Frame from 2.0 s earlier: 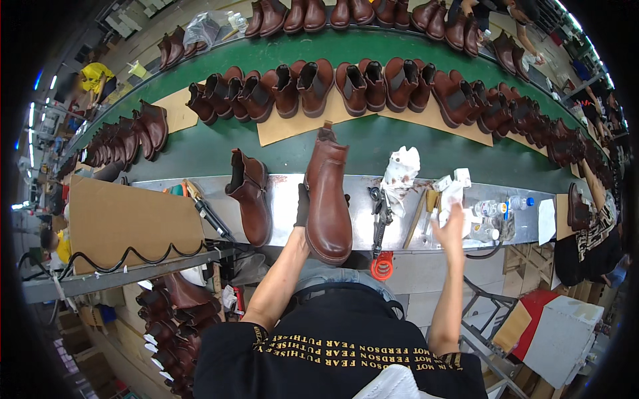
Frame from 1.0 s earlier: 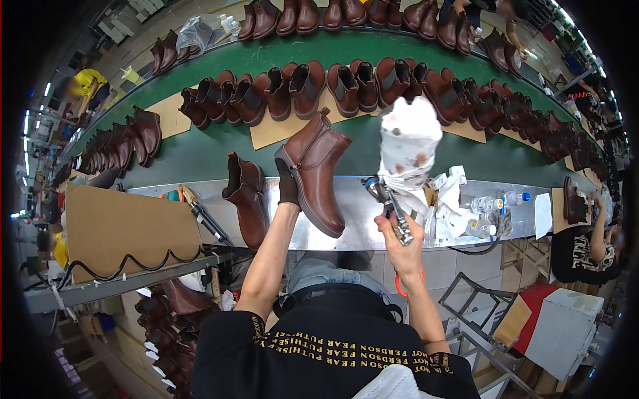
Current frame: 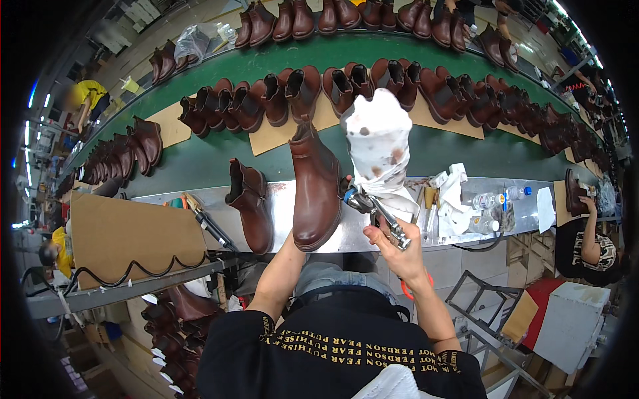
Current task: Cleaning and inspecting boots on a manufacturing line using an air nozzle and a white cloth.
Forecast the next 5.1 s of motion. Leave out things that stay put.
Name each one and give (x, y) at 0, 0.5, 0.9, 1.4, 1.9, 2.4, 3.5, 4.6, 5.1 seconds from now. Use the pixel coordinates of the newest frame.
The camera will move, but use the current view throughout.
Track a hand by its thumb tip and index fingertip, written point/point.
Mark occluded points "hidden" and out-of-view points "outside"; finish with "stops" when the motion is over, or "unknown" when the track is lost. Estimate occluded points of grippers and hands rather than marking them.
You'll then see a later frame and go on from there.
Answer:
brown leather ankle boot: (315, 188) (301, 196) (303, 200) (305, 207) (304, 207) (288, 172) (271, 147) (273, 149) (271, 140)
brown leather ankle boot: (251, 205) (251, 205) (251, 205) (251, 205) (259, 212) (245, 186) (232, 166) (239, 166) (245, 163)
spray gun wrapped in stained white cloth: (377, 175) (388, 190) (399, 195) (383, 182) (377, 174) (377, 174) (331, 135) (262, 143) (241, 136)
left hand: (327, 183)/(335, 168) (301, 186)/(307, 183) (265, 188)/(285, 188) (212, 217)/(223, 211) (243, 199)/(259, 196) (266, 176)/(269, 167) (248, 164)/(251, 155) (250, 160)/(251, 152) (251, 157)/(251, 149)
right hand: (368, 229)/(377, 236) (381, 229)/(383, 227) (389, 228)/(391, 234) (380, 215)/(386, 219) (307, 227)/(323, 184) (284, 183)/(303, 177) (331, 194)/(336, 187) (289, 209)/(294, 192) (276, 200)/(281, 177)

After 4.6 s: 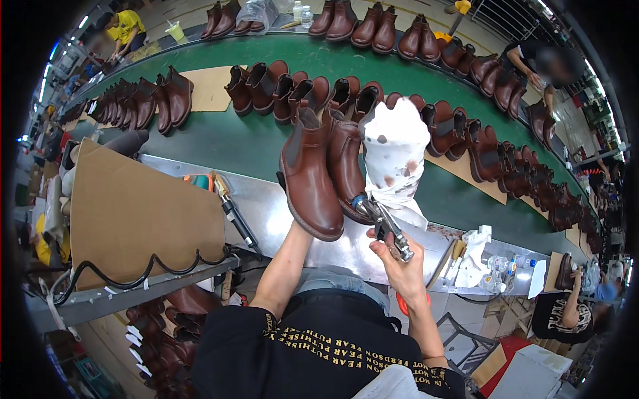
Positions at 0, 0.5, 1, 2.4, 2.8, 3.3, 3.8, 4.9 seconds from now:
brown leather ankle boot: (347, 168) (348, 157) hidden (307, 221) (302, 219) (281, 183) (190, 54) (202, 86)
brown leather ankle boot: (310, 176) (315, 173) (305, 168) (276, 220) (269, 221) (251, 208) (157, 70) (183, 93)
spray gun wrapped in stained white cloth: (390, 182) (384, 171) (355, 180) (440, 234) stops
left hand: (320, 171)/(321, 162) (321, 168)/(321, 158) (317, 165)/(316, 156) (264, 189)/(259, 190) (290, 206)/(277, 206) (252, 170)/(244, 157) (182, 42)/(177, 37) (239, 94)/(246, 96)
right hand: (369, 245)/(376, 228) (363, 235)/(373, 212) (349, 248)/(354, 228) (411, 256)/(414, 259) (410, 281)/(421, 285) (409, 248)/(417, 242) (409, 197)/(416, 194) (274, 53)/(252, 34)

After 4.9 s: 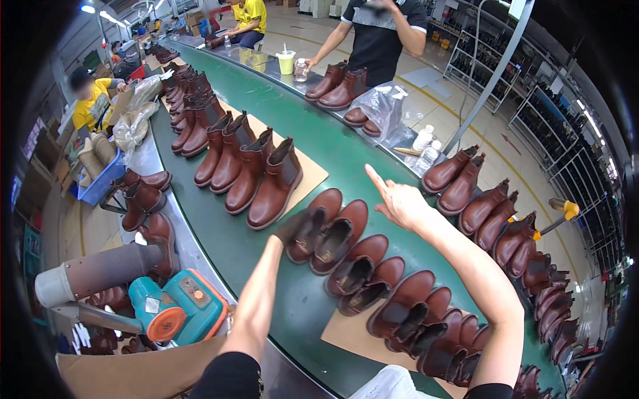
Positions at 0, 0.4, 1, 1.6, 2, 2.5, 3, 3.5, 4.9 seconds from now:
brown leather ankle boot: (313, 222) (313, 222) (313, 222) (317, 217) (317, 218) (298, 209) (249, 308) outside outside
brown leather ankle boot: (339, 236) (339, 236) (339, 236) (347, 230) (343, 236) (324, 226) (309, 338) outside outside
left hand: (312, 212)/(318, 214) (336, 231)/(323, 221) (346, 249)/(328, 240) (345, 246)/(328, 238) (333, 240)/(325, 234) (296, 217)/(292, 212) (247, 370)/(243, 356) outside outside/(336, 381)
right hand: (383, 210)/(376, 165) (389, 259)/(377, 217) (341, 83)/(353, 55) (354, 77)/(363, 60) outside/(448, 307) unknown

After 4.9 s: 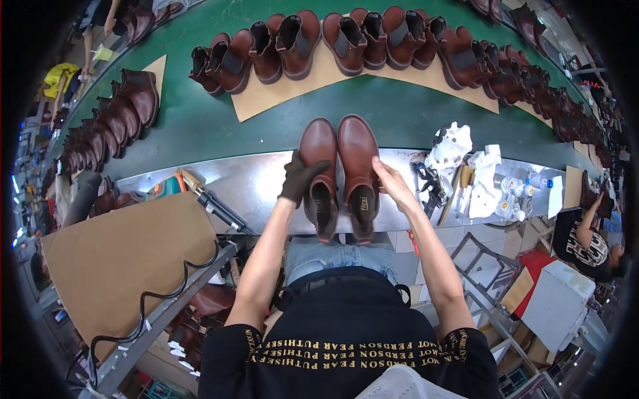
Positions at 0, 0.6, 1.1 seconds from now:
brown leather ankle boot: (318, 175) (297, 177) hidden
left hand: (327, 166)/(302, 149) (301, 152)/(294, 137) unknown
right hand: (373, 161)/(378, 163) (357, 154)/(375, 125) (364, 178)/(393, 148)

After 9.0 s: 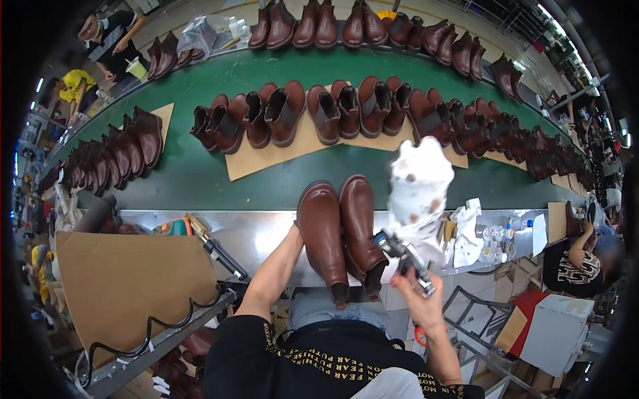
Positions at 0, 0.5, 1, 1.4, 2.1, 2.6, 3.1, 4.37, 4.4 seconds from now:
spray gun wrapped in stained white cloth: (412, 217) (408, 213) (409, 218) (430, 213) (402, 194) (411, 198) (420, 211) (407, 193) (412, 196)
right hand: (390, 279)/(393, 283) (382, 276)/(386, 266) (389, 275)/(397, 264) (402, 269)/(410, 254) (387, 249)/(396, 254) (391, 252)/(400, 258) (395, 250)/(399, 259) (383, 241)/(388, 244) (386, 245)/(391, 248)

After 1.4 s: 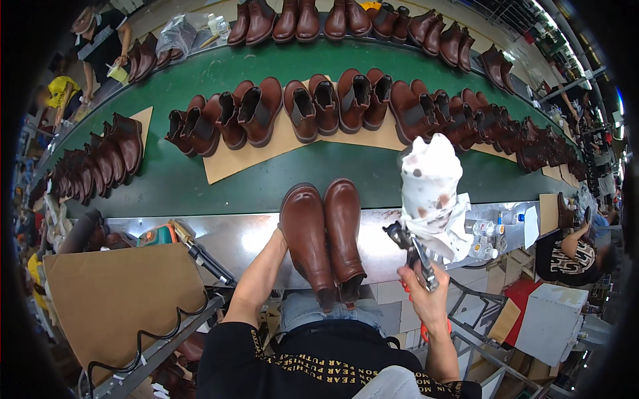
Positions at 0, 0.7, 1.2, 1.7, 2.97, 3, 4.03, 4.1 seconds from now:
spray gun wrapped in stained white cloth: (427, 211) (397, 190) (407, 195) (416, 208) (402, 189) (407, 193) (384, 211) (380, 212)
right hand: (397, 272)/(404, 255) (380, 250)/(390, 255) (385, 253)/(394, 259) (389, 250)/(393, 259) (376, 241)/(381, 244) (379, 246)/(385, 249) (359, 268)/(368, 274) (354, 271)/(363, 276)

